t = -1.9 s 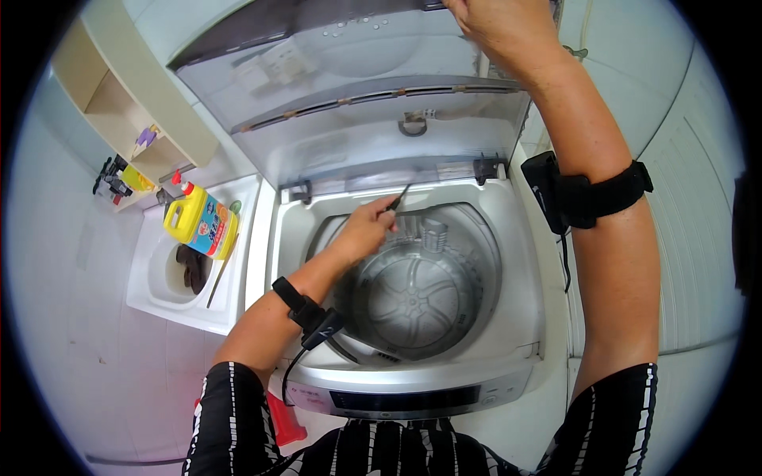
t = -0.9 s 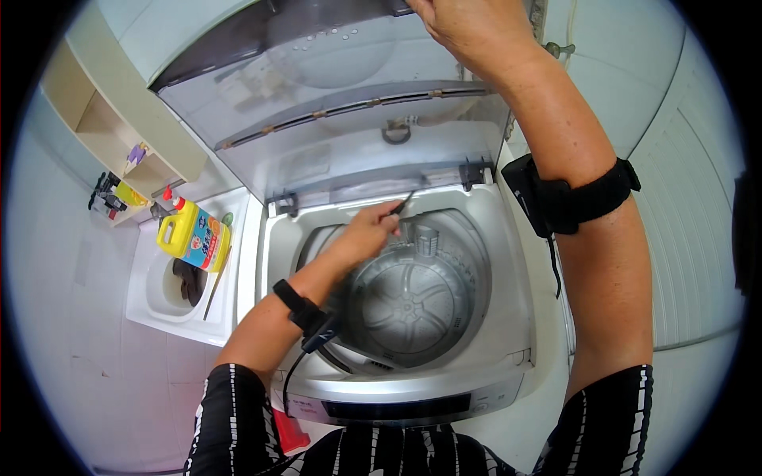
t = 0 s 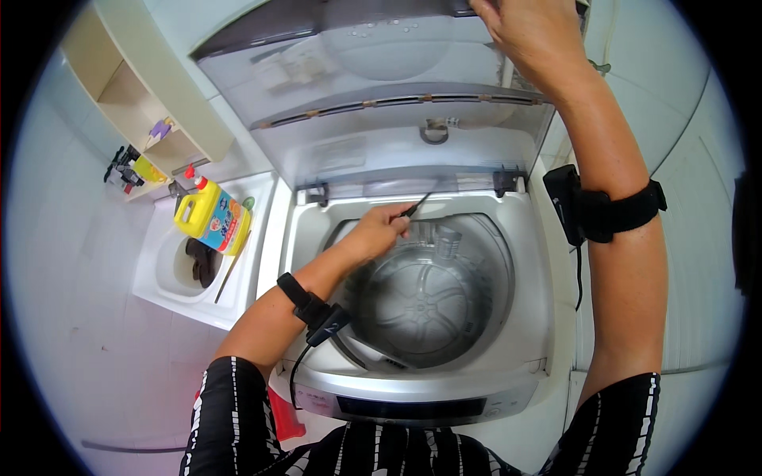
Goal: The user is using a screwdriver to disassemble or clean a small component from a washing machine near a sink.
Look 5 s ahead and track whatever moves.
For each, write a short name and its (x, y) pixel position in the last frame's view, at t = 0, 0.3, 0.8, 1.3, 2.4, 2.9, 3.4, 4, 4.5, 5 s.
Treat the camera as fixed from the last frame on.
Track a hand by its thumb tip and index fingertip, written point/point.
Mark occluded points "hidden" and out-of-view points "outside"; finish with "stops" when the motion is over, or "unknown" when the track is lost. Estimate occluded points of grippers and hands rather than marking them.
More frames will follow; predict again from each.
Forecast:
black and green screwdriver: (412, 211) (388, 214) (337, 219) (355, 218) (399, 210) (374, 214) (396, 211) (418, 209) stops
left hand: (407, 217)/(416, 203) (382, 223)/(388, 206) (333, 227)/(335, 210) (349, 225)/(353, 209) (393, 219)/(405, 203) (366, 222)/(373, 208) (391, 217)/(400, 205) (412, 214)/(421, 203) stops
right hand: outside outside outside outside outside outside outside (488, 9)/outside (471, 208)/(476, 205) (446, 192)/(445, 205)

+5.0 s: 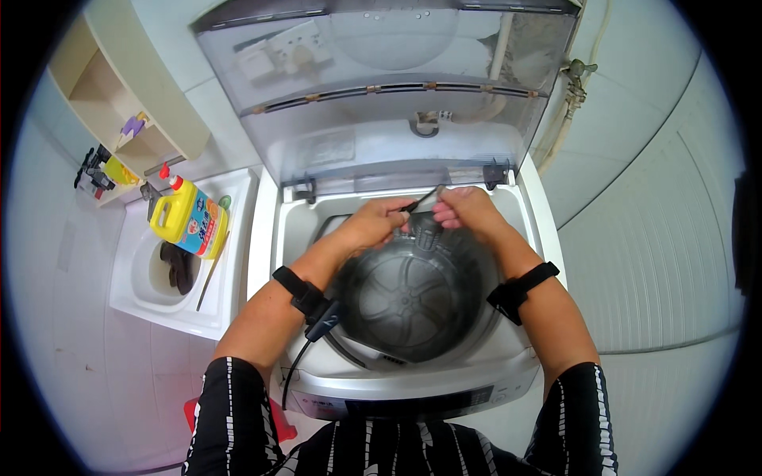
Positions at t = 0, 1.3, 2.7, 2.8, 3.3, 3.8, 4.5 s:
black and green screwdriver: (413, 206) (368, 327) (166, 341) (165, 338) (143, 314) (138, 312) (142, 298)
small dirty scrap of cloth: (441, 189) (424, 353) (185, 352) (182, 348) (164, 304) (180, 262) (227, 265)
left hand: (405, 213)/(415, 200) (381, 359)/(388, 329) (173, 349)/(177, 357) (171, 345)/(174, 351) (144, 319)/(150, 315) (138, 316)/(144, 313) (143, 303)/(148, 301)
right hand: (438, 186)/(436, 199) (441, 340)/(439, 367) (187, 343)/(191, 352) (183, 338)/(187, 347) (162, 299)/(165, 301) (178, 261)/(180, 262) (222, 262)/(229, 261)

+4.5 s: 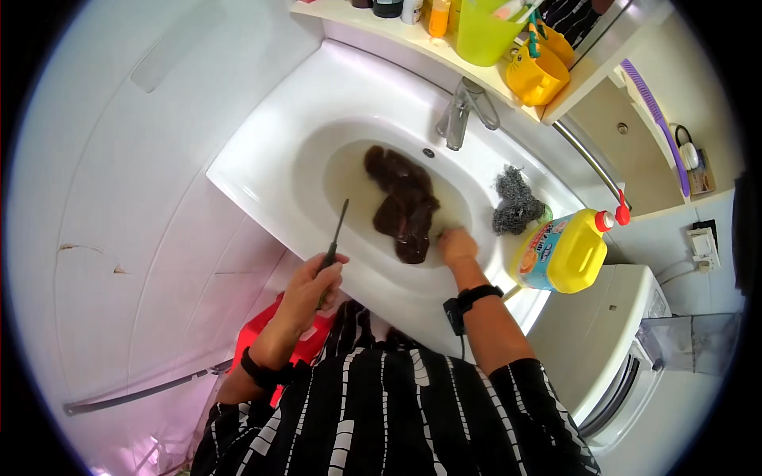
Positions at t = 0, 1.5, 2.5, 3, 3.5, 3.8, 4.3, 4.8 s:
black and green screwdriver: (332, 249) (345, 236) (355, 242) (349, 240) (353, 237) (356, 236) (382, 230) (407, 214)
small dirty scrap of cloth: (441, 237) (445, 227) (447, 215) hidden hidden hidden (432, 216) (425, 225)
left hand: (337, 263)/(343, 259) (347, 248)/(353, 247) (358, 254)/(363, 253) (357, 252)/(360, 251) unknown
right hand: (439, 231)/(443, 232) (444, 229)/(444, 227) (450, 214)/(443, 210) (424, 214)/(423, 215) (421, 230)/(421, 231) (416, 225)/(418, 225) (435, 212)/(429, 216) (432, 220)/(419, 229)

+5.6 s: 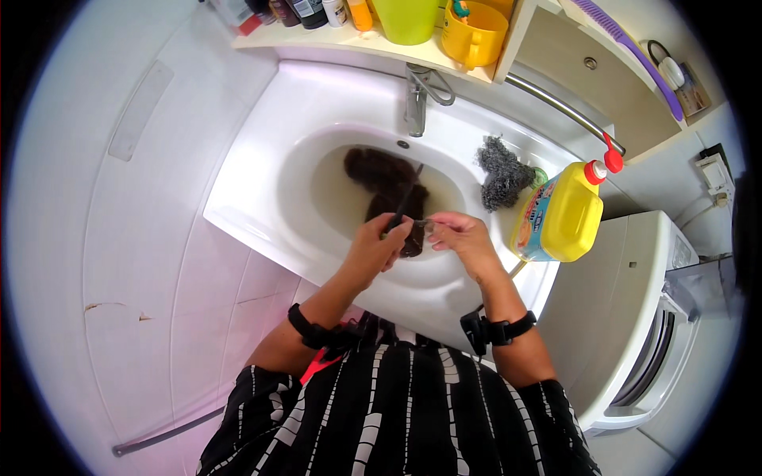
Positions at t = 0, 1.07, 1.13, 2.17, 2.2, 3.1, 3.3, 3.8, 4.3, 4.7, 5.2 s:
black and green screwdriver: (396, 218) (428, 241) (433, 243) (529, 389) (531, 392) (568, 419) (585, 411) (635, 382) (651, 340) (637, 314) (632, 299)
small dirty scrap of cloth: (424, 225) (446, 257) (451, 258) (575, 367) (577, 371) (610, 399) (628, 395) (668, 360) (676, 318) (657, 293) (650, 279)
left hand: (407, 224)/(408, 223) (440, 257)/(440, 258) (445, 258)/(445, 260) (517, 399)/(538, 376) (520, 402)/(541, 379) (561, 427)/(581, 404) (574, 419)/(596, 396) (625, 392)/(644, 369) (648, 353)/(654, 328) (637, 324)/(638, 301) (633, 309)/(632, 289)
right hand: (432, 222)/(427, 214) (453, 264)/(449, 247) (456, 269)/(454, 251) (581, 374)/(579, 356) (582, 377)/(580, 360) (614, 405)/(610, 388) (631, 406)/(628, 383) (640, 404)/(641, 384) (665, 405)/(665, 390) (672, 405)/(675, 387) unknown

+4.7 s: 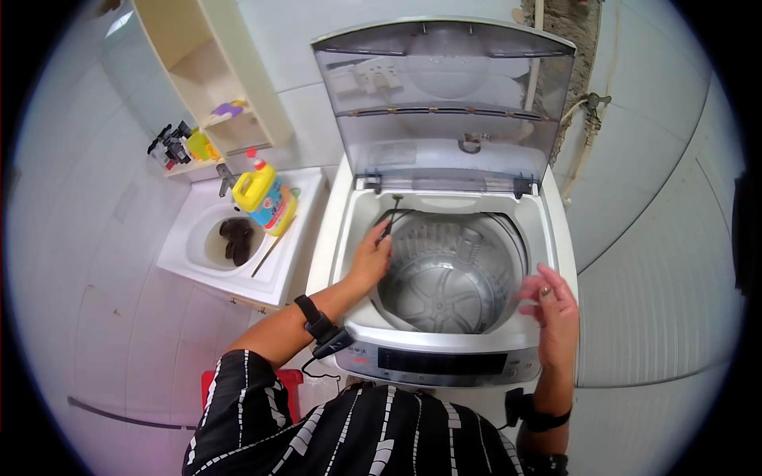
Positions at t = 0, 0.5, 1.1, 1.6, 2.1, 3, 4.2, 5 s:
black and green screwdriver: (388, 226) (389, 222) (391, 213) (396, 210) (399, 206) (402, 206) (412, 203) (424, 200)
small dirty scrap of cloth: (398, 196) (397, 195) (398, 188) (404, 184) (413, 183) hidden hidden hidden
left hand: (389, 233)/(387, 217) (389, 227)/(387, 216) (390, 217)/(390, 207) (397, 215)/(396, 204) (396, 212)/(399, 200) (399, 208)/(406, 199) (407, 207)/(414, 197) (418, 204)/(425, 198)
right hand: (542, 283)/(536, 263) (559, 61)/(566, 19) (476, 50)/(485, 16) (475, 42)/(482, 16) stops

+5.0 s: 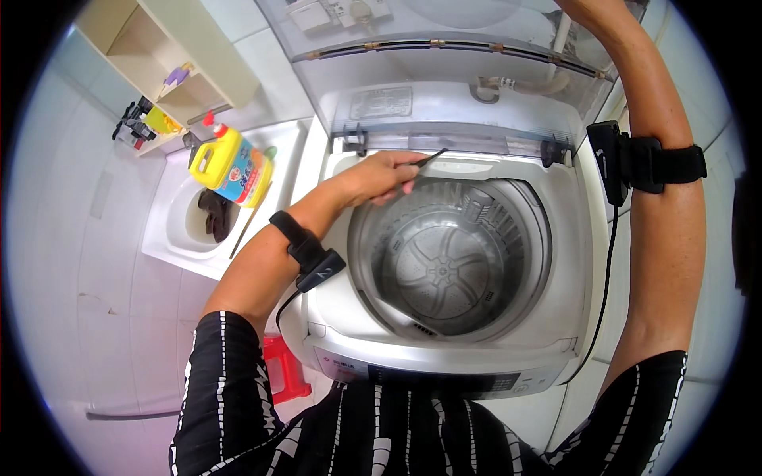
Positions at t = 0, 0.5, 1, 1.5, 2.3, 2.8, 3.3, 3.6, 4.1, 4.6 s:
black and green screwdriver: (424, 162) (457, 161) (465, 169) (463, 172) (466, 171) (488, 170) (484, 168) (481, 171) stops
left hand: (417, 169)/(426, 158) (450, 166)/(458, 155) (461, 175)/(457, 188) (461, 179)/(461, 190) (464, 176)/(466, 184) (486, 174)/(488, 182) (480, 174)/(482, 180) (477, 176)/(479, 181) stops

